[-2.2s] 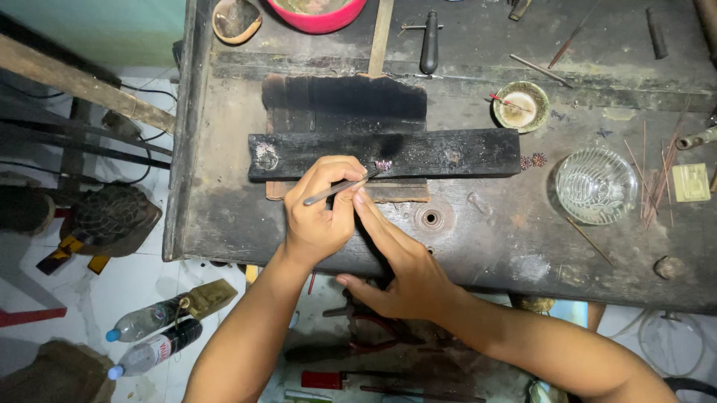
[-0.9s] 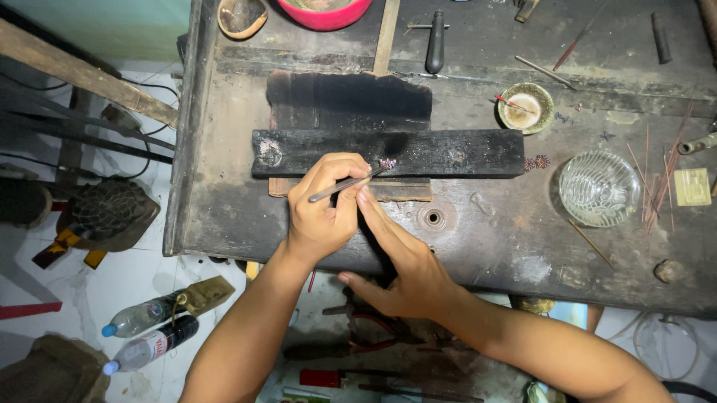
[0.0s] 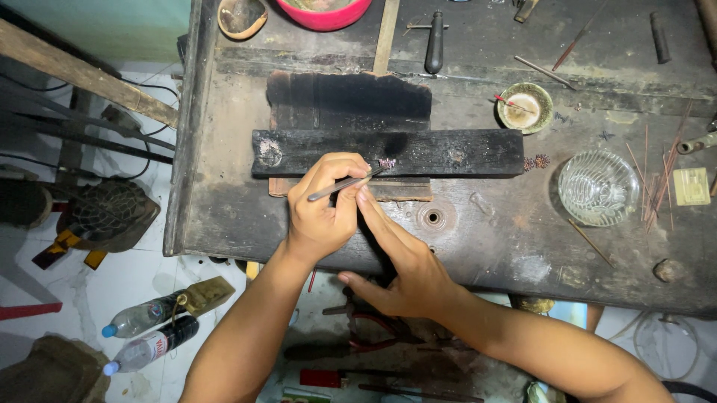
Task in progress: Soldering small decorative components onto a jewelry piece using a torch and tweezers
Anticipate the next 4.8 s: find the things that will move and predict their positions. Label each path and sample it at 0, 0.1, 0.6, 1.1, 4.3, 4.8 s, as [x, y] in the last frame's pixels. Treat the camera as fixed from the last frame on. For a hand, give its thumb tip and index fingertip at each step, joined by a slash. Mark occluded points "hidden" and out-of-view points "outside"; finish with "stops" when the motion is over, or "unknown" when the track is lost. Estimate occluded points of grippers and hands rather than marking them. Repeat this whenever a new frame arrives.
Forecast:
metal tweezers: [344, 185] [343, 185] [342, 184] [336, 187] [346, 230] [346, 230]
light blue workbench drawer: [420, 358] [420, 358] [420, 358] [420, 358] [411, 314] [411, 306]
left hand: [361, 172]/[363, 178] [361, 172]/[362, 177] [361, 172]/[362, 177] [360, 182]/[356, 186] [377, 373]/[368, 350] [154, 159]/[149, 151]
right hand: [346, 273]/[359, 200] [345, 273]/[359, 200] [346, 272]/[359, 199] [350, 267]/[362, 213] outside outside

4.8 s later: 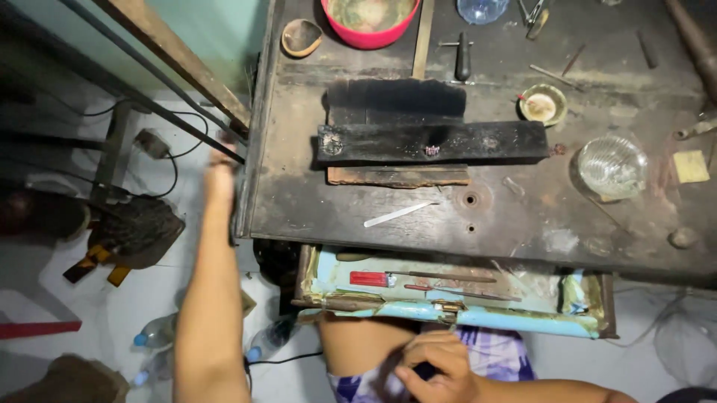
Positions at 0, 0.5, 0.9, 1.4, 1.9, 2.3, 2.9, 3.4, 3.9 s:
gas soldering torch: hidden [116, 221] [235, 313] [349, 275] [445, 242] [473, 271] [471, 282] [459, 273] [454, 272]
red lighter: [371, 279] [371, 279] [371, 279] [371, 279] [373, 273] [398, 288] [445, 258] [453, 232] [443, 221]
left hand: [212, 161]/[209, 154] [139, 222]/[139, 213] [299, 348]/[304, 335] unknown
right hand: [395, 366]/[406, 365] [412, 334]/[417, 336] [413, 354]/[416, 341] unknown

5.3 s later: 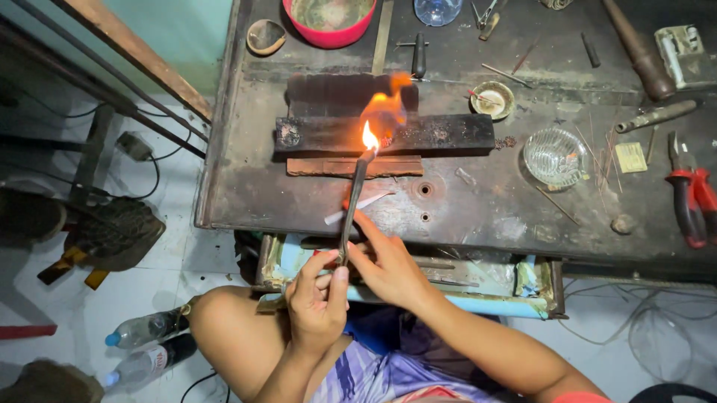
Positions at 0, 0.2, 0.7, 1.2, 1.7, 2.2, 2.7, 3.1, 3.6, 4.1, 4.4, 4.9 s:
metal tweezers: [361, 206] [382, 219] [487, 161] [443, 155] [429, 169] [425, 173] stops
right hand: [350, 246]/[346, 206] [362, 246]/[364, 232] [477, 172]/[480, 172] [445, 159]/[447, 158] [428, 169]/[437, 175] stops

